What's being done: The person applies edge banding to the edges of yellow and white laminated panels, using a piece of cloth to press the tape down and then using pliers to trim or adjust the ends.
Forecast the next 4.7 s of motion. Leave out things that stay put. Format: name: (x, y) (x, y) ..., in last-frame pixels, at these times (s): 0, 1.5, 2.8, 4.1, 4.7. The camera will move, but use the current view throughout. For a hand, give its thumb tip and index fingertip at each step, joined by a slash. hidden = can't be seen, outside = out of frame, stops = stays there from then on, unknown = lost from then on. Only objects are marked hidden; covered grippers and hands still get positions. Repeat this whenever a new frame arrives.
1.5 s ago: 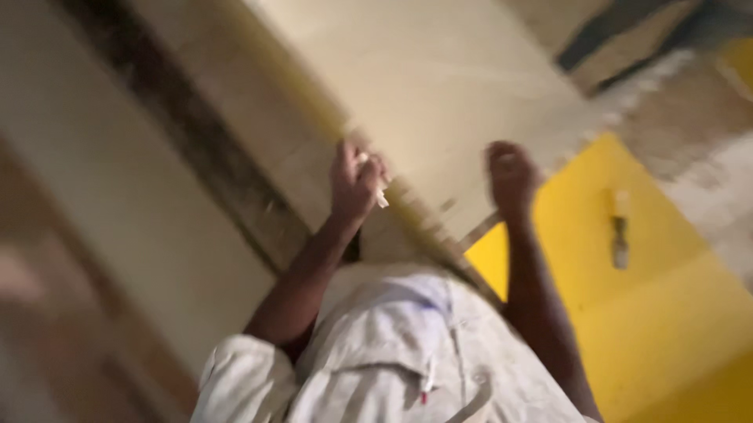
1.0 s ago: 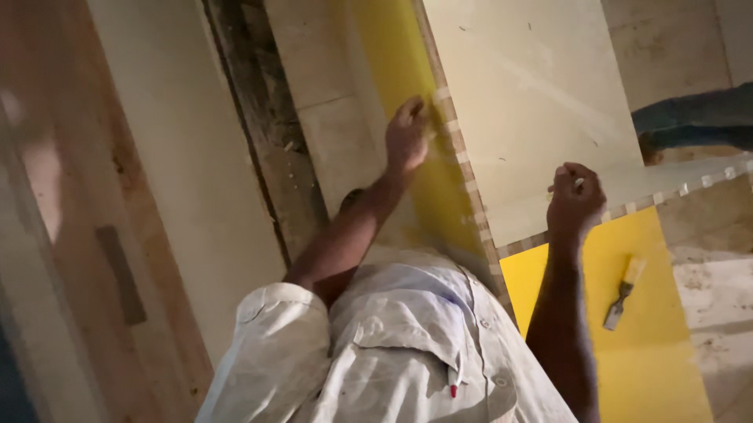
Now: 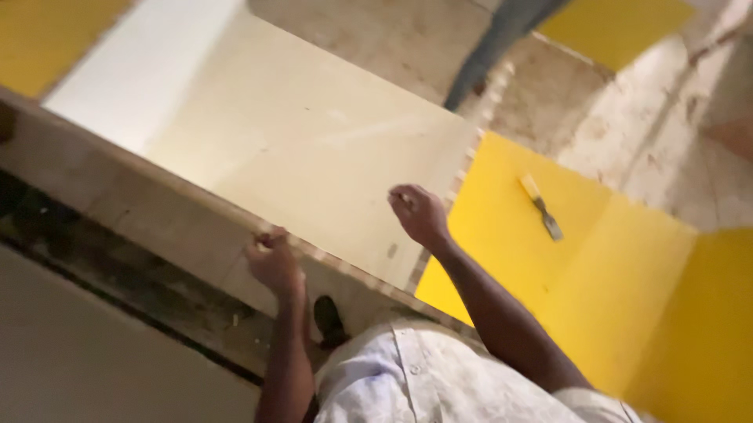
crumpled wad of masking tape: (406, 201) (412, 194) (394, 173) stops
small bunch of masking tape strips: hidden (276, 256) (294, 235) hidden (295, 210)
left hand: (280, 228)/(273, 231) (264, 215)/(267, 226) (308, 219)/(282, 226) (311, 175)/(305, 178) (302, 215)/(297, 201)
right hand: (392, 198)/(394, 193) (402, 193)/(403, 188) (380, 173)/(379, 171) stops

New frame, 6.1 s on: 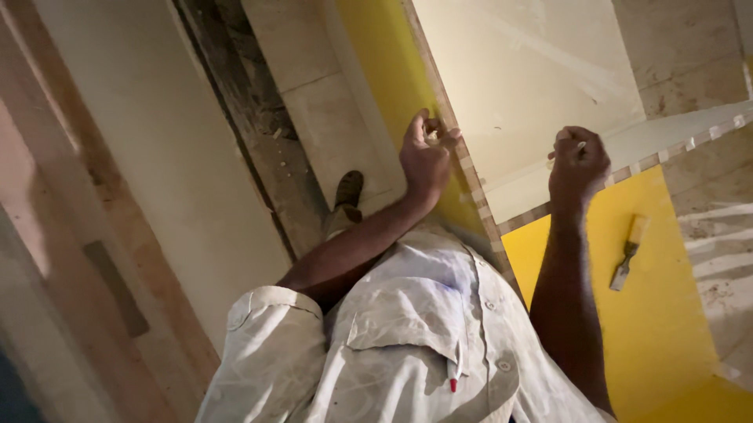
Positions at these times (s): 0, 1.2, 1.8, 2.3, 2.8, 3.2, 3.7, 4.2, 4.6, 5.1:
crumpled wad of masking tape: (579, 146) (586, 143) (583, 146) (581, 143) (584, 138) (581, 139) (583, 138) (589, 197) (606, 295) (588, 304)
small bunch of masking tape strips: (432, 134) (426, 134) (422, 146) (429, 145) (432, 169) (485, 106) (519, 113) (429, 190) (449, 186) (458, 178)
left hand: (457, 131)/(426, 111) (429, 85)/(423, 99) (439, 135)/(432, 119) (443, 137)/(437, 125) (441, 131)/(439, 135) (489, 100)/(480, 103) (549, 66)/(535, 70) (448, 156)/(443, 147) (476, 146)/(457, 150) (467, 141)/(452, 150)
right hand: (566, 134)/(564, 131) (572, 132)/(570, 129) (572, 132)/(570, 130) (572, 131)/(570, 127) (573, 128)/(572, 123) (569, 128)/(569, 124) (571, 125)/(570, 121) (611, 178)/(601, 172) (590, 287)/(618, 274) (576, 296)/(596, 290)

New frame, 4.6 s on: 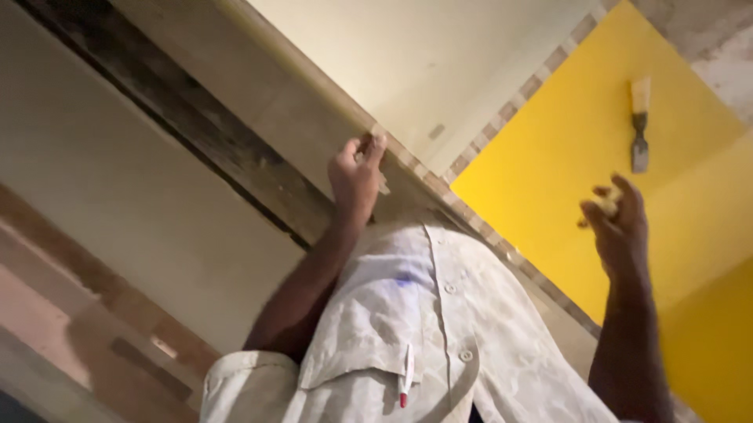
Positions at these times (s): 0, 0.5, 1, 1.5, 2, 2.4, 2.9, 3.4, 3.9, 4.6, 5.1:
black metal pincer pliers: hidden hidden hidden hidden hidden hidden hidden outside outside (299, 52) outside
crumpled wad of masking tape: (608, 206) (580, 227) (566, 219) (541, 216) (531, 234) (310, 243) (113, 286) (177, 264) (183, 279) (199, 269) (221, 256)
small bunch of masking tape strips: (381, 182) (386, 171) (385, 175) (437, 141) (467, 189) hidden hidden hidden hidden hidden hidden
left hand: (380, 137)/(375, 146) (371, 137)/(371, 149) (372, 138)/(375, 139) (433, 132)/(420, 126) (476, 179)/(453, 193) (297, 198)/(311, 174) (81, 250)/(103, 267) (159, 252)/(169, 252) (168, 265)/(179, 262) (88, 218)/(95, 220) (241, 228)/(236, 229)
right hand: (587, 205)/(611, 178) (564, 224)/(581, 209) (547, 213)/(566, 199) (522, 206)/(540, 196) (520, 243)/(559, 186) (312, 266)/(275, 196) (162, 209)/(120, 118) outside outside (299, 66)/(315, 19) (394, 398)/(390, 382)

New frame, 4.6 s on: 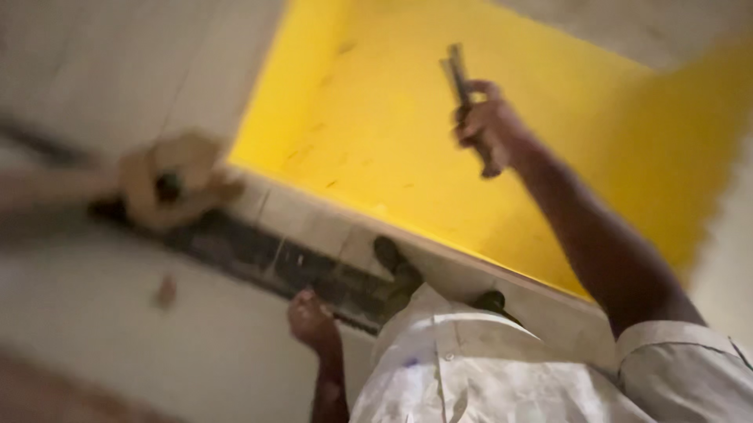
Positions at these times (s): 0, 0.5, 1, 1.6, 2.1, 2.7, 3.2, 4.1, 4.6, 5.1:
black metal pincer pliers: (473, 115) outside outside outside outside outside outside outside outside hidden
crumpled wad of masking tape: (412, 320) (472, 287) (507, 265) (542, 283) (572, 298) (567, 281) (592, 272) (604, 264) (602, 264) (609, 251)
left hand: (307, 298)/(308, 299) (482, 260)/(478, 261) (522, 255)/(519, 252) (496, 256)/(489, 251) (587, 278)/(583, 278) (583, 264)/(580, 264) (609, 259)/(606, 258) (614, 253)/(610, 253) (614, 251)/(611, 254) (619, 242)/(611, 237)
right hand: (470, 127)/(470, 90) (690, 398)/(674, 384) outside outside outside outside outside/(734, 354) outside outside (702, 308)/(684, 305)

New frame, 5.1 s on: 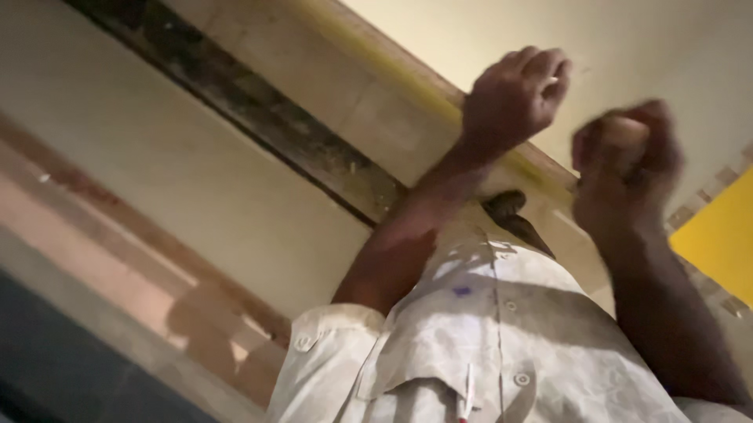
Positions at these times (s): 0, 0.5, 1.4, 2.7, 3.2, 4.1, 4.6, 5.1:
black metal pincer pliers: hidden hidden outside (423, 188) stops
crumpled wad of masking tape: (553, 80) (547, 84) (369, 22) (404, 158) (398, 160) (392, 147) (383, 152) (387, 155)
left hand: (567, 66)/(560, 59) (561, 71)/(559, 71) (386, 8)/(387, 0) (386, 126)/(390, 118) (379, 121)/(388, 127) (372, 114)/(380, 117) (380, 89)/(381, 97) (374, 65)/(370, 66)
right hand: (613, 110)/(599, 120) (614, 122)/(618, 100) (739, 180)/outside (553, 252)/(586, 222) (540, 252)/(571, 224) (515, 251)/(548, 224) (511, 255)/(544, 227) (515, 258)/(538, 229)

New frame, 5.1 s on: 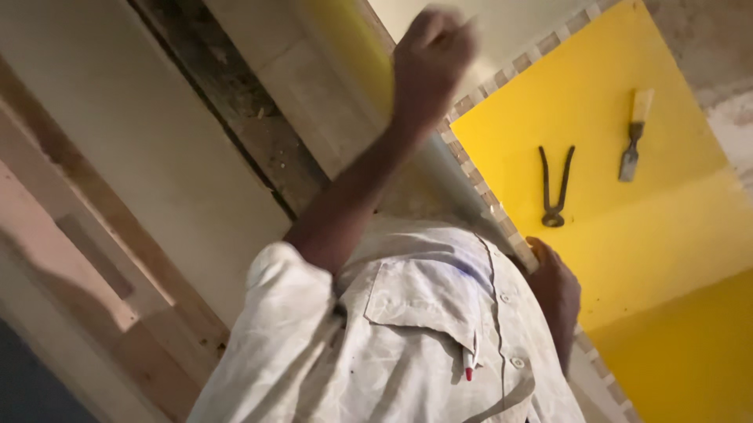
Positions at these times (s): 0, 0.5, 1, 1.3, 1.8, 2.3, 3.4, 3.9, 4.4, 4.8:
crumpled wad of masking tape: (416, 134) (423, 138) (422, 122) (421, 142) (431, 115) (445, 96) hidden hidden outside outside
left hand: (470, 45)/(460, 44) (427, 103)/(420, 101) (437, 104)/(431, 110) (416, 104)/(414, 110) (437, 74)/(431, 88) (464, 44)/(459, 52) unknown
right hand: (511, 260)/(532, 240) (509, 260)/(524, 240) (502, 257)/(524, 244) (501, 255)/(529, 240) (503, 255)/(523, 239) (505, 255)/(523, 236) (449, 129)/(480, 122) (455, 132)/(489, 122) (480, 133)/(487, 129) (477, 128)/(481, 126)

